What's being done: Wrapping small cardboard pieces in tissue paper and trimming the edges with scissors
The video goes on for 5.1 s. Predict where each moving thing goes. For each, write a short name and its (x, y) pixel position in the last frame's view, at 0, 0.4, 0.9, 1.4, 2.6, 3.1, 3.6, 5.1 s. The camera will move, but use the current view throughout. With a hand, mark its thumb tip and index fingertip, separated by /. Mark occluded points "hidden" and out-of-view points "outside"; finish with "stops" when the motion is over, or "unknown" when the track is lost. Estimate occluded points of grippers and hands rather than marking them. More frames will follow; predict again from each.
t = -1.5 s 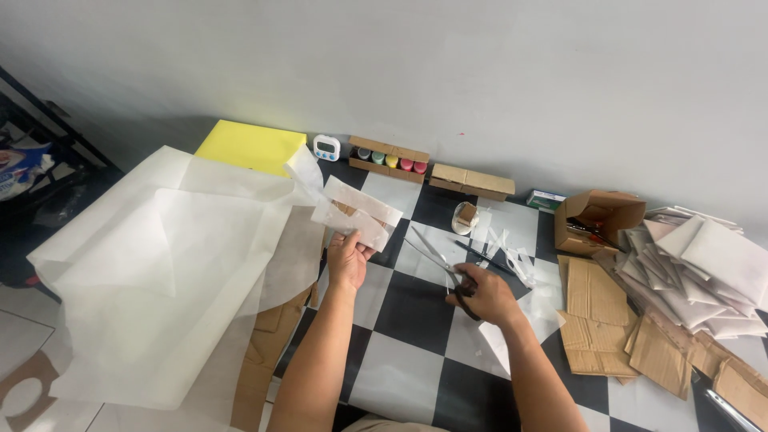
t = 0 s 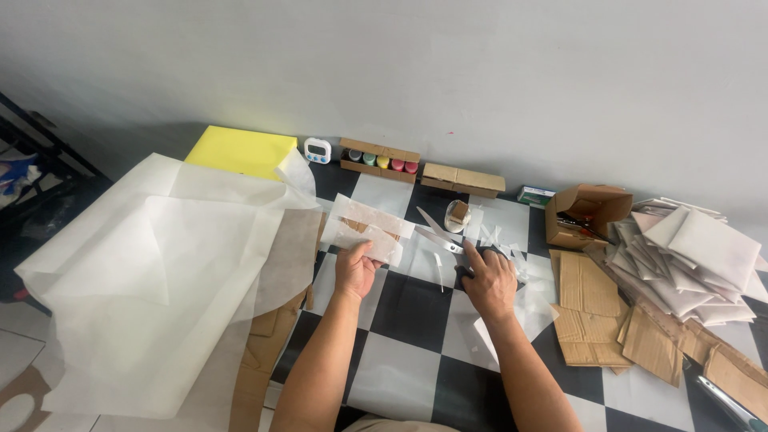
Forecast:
small cardboard piece wrapped in white tissue: (366, 230) (365, 228) (366, 229) (356, 217) (370, 212) (365, 211) (392, 273) (390, 276)
large black-handled scissors with silver blades: (462, 251) (462, 255) (462, 257) (457, 266) (449, 269) (461, 268) (475, 272) (474, 274)
left hand: (370, 236)/(362, 227) (370, 234)/(364, 228) (372, 235)/(365, 227) (361, 226)/(358, 218) (372, 218)/(369, 209) (371, 216)/(366, 211) (375, 258)/(380, 248) (391, 296)/(392, 293)
right hand: (462, 267)/(467, 243) (474, 269)/(465, 246) (479, 269)/(465, 251) (466, 282)/(459, 259) (461, 280)/(456, 265) (466, 290)/(464, 262) (488, 288)/(487, 267) (412, 306)/(408, 288)

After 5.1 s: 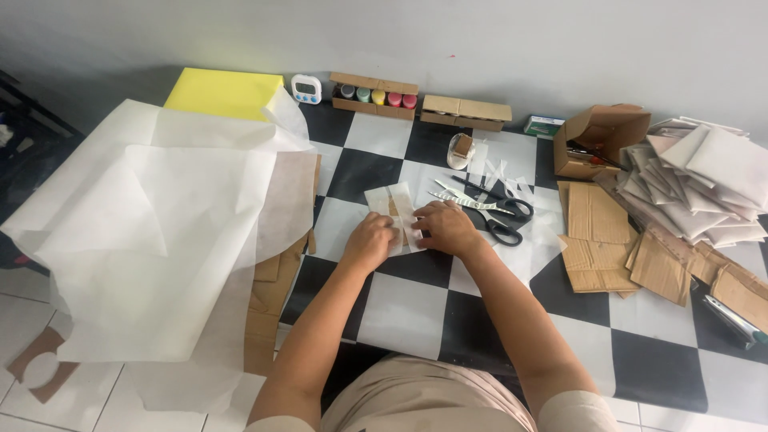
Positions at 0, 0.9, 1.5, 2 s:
small cardboard piece wrapped in white tissue: (394, 218) (393, 217) (396, 196) (383, 162)
left hand: (395, 238)/(397, 235) (387, 215)/(381, 212) (409, 202)/(410, 201) (394, 163)/(394, 161)
right hand: (418, 247)/(413, 229) (419, 250)/(411, 227) (472, 196)/(470, 180) (504, 232)/(498, 209)

